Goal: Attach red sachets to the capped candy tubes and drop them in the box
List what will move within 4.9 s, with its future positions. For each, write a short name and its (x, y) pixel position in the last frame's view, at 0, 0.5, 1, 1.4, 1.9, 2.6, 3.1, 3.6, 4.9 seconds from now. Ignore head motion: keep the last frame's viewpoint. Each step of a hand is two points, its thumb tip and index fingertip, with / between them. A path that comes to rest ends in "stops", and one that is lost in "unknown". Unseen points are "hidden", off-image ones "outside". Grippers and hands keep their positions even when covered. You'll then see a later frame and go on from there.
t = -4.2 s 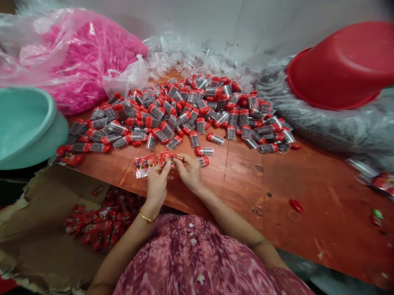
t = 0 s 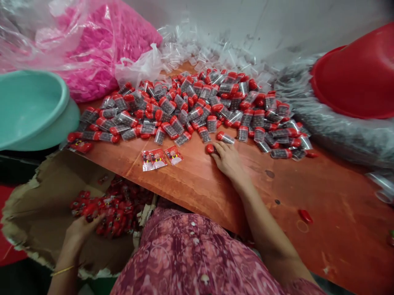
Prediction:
red-capped candy tube: (214, 149) (207, 155) (209, 157) (214, 158) (214, 158) (213, 162) (212, 164) (203, 169) (195, 168)
red printed sachet: (174, 156) (176, 153) (181, 155) (183, 154) (185, 144) (179, 154) (183, 157) (184, 158) (187, 154)
left hand: (108, 211)/(98, 214) (177, 157)/(176, 153) (182, 158)/(184, 156) (178, 154)/(181, 149) (173, 150)/(173, 145) (186, 153)/(181, 159) (186, 153)/(184, 160) (189, 157)/(186, 162) (196, 163)/(192, 158)
right hand: (211, 152)/(210, 145) (204, 160)/(207, 149) (191, 161)/(191, 155) (183, 153)/(183, 157) (190, 145)/(189, 154) (200, 158)/(198, 158) (214, 172)/(215, 163) (208, 177)/(206, 166) (203, 169)/(203, 153)

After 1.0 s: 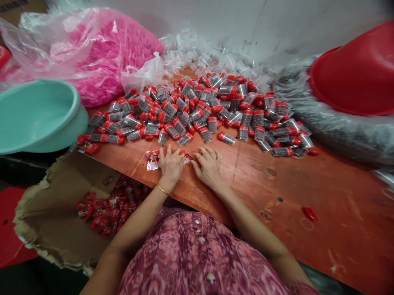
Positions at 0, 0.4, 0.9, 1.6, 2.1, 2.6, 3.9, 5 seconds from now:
red-capped candy tube: (211, 156) (215, 156) (215, 156) (214, 160) (213, 163) (205, 166) (197, 166) (197, 179)
red printed sachet: (183, 156) (186, 154) (188, 144) (182, 154) (185, 156) (186, 157) (189, 153) (196, 165)
left hand: (185, 158)/(186, 156) (181, 154)/(183, 149) (176, 150)/(176, 146) (188, 152)/(184, 158) (189, 152)/(187, 159) (191, 155)/(189, 160) (198, 160)/(194, 156) (203, 171)/(200, 166)
right hand: (193, 160)/(193, 155) (185, 152)/(186, 157) (192, 144)/(191, 154) (202, 157)/(200, 157) (215, 170)/(216, 162) (210, 174)/(208, 164) (205, 166)/(205, 151) (193, 157)/(192, 159)

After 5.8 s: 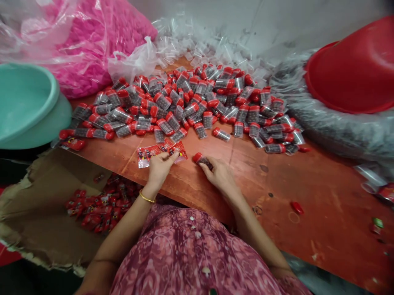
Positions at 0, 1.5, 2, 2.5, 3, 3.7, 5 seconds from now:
red-capped candy tube: (203, 161) (202, 167) (193, 174) (193, 168) (193, 163) (187, 161) hidden
red-capped candy tube: (222, 134) (222, 134) (222, 134) (222, 134) (222, 134) (222, 134) (215, 139)
red printed sachet: (178, 150) (175, 155) (179, 158) (177, 156) (178, 155) (175, 153) hidden
left hand: (179, 152)/(168, 166) (176, 151)/(173, 158) (182, 156)/(180, 161) (185, 158)/(180, 157) (192, 160)/(186, 155) (187, 157)/(183, 156) unknown
right hand: (201, 163)/(202, 160) (206, 170)/(205, 161) (198, 180)/(194, 166) (195, 175)/(193, 160) (192, 169)/(192, 153) (184, 168)/(186, 155) (218, 142)/(218, 138)

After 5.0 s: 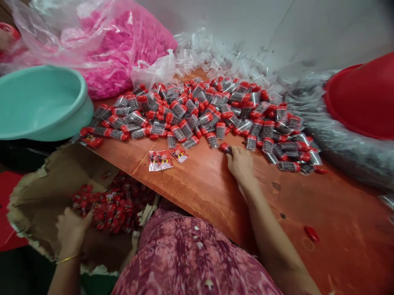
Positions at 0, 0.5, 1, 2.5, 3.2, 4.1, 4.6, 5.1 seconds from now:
red-capped candy tube: (227, 149) (216, 160) (221, 159) (217, 178) (209, 183) (205, 179) (202, 175) (199, 174)
red printed sachet: (179, 154) (182, 152) (195, 154) (189, 162) (187, 164) (187, 166) (190, 159) (190, 156)
right hand: (229, 152)/(230, 148) (215, 168)/(216, 159) (201, 158)/(200, 167) (219, 179)/(213, 180) (211, 181)/(207, 185) (209, 177)/(203, 180) (206, 174)/(200, 171) (204, 173)/(197, 177)

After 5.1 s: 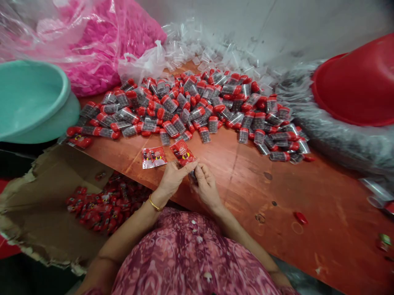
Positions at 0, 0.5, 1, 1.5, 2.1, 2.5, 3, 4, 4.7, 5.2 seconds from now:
red-capped candy tube: (204, 134) (204, 134) (204, 134) (204, 134) (204, 134) (204, 134) (204, 134) (198, 156) (204, 159) (204, 159)
red printed sachet: (183, 152) (186, 146) (181, 149) (185, 148) (185, 151) (189, 156) (154, 171) hidden hidden hidden
red printed sachet: hidden hidden hidden hidden hidden hidden (159, 155) (163, 153) (177, 151) (177, 159)
left hand: (197, 163)/(196, 162) (197, 163)/(201, 165) (193, 158)/(196, 160) (194, 156)/(195, 155) (196, 161)/(194, 158) (199, 166)/(198, 164) (162, 181)/(164, 177) (162, 151)/(161, 148) (178, 153)/(178, 157) (180, 157)/(176, 161)
right hand: (196, 167)/(191, 172) (202, 167)/(194, 175) (195, 171)/(189, 170) (197, 169)/(189, 166) (196, 166)/(189, 161) (194, 171)/(189, 172) (181, 167)/(182, 165) (191, 165)/(189, 159) (184, 152)/(185, 163) (192, 162)/(187, 166)

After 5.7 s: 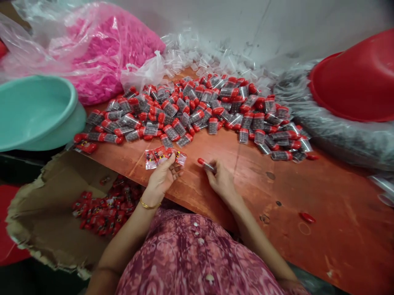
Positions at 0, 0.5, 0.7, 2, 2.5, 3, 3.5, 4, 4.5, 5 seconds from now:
red-capped candy tube: (206, 166) (202, 175) (200, 177) (197, 161) hidden hidden hidden hidden hidden hidden
red-capped candy tube: (213, 126) (213, 126) (213, 126) (213, 126) (213, 126) (209, 129) (204, 162) stops
red printed sachet: (177, 157) (186, 161) (183, 161) (183, 149) (181, 158) hidden hidden hidden hidden hidden
left hand: (176, 153)/(176, 158) (186, 156)/(186, 162) (184, 157)/(184, 163) (194, 156)/(191, 156) (190, 168)/(192, 171) unknown
right hand: (206, 168)/(206, 165) (205, 183)/(199, 165) (203, 185)/(197, 168) (200, 167)/(196, 165) (182, 171)/(192, 165) (207, 137)/(210, 125) (202, 168)/(203, 158) (168, 163)/(175, 160) (169, 153)/(170, 154) (175, 149)/(172, 147)

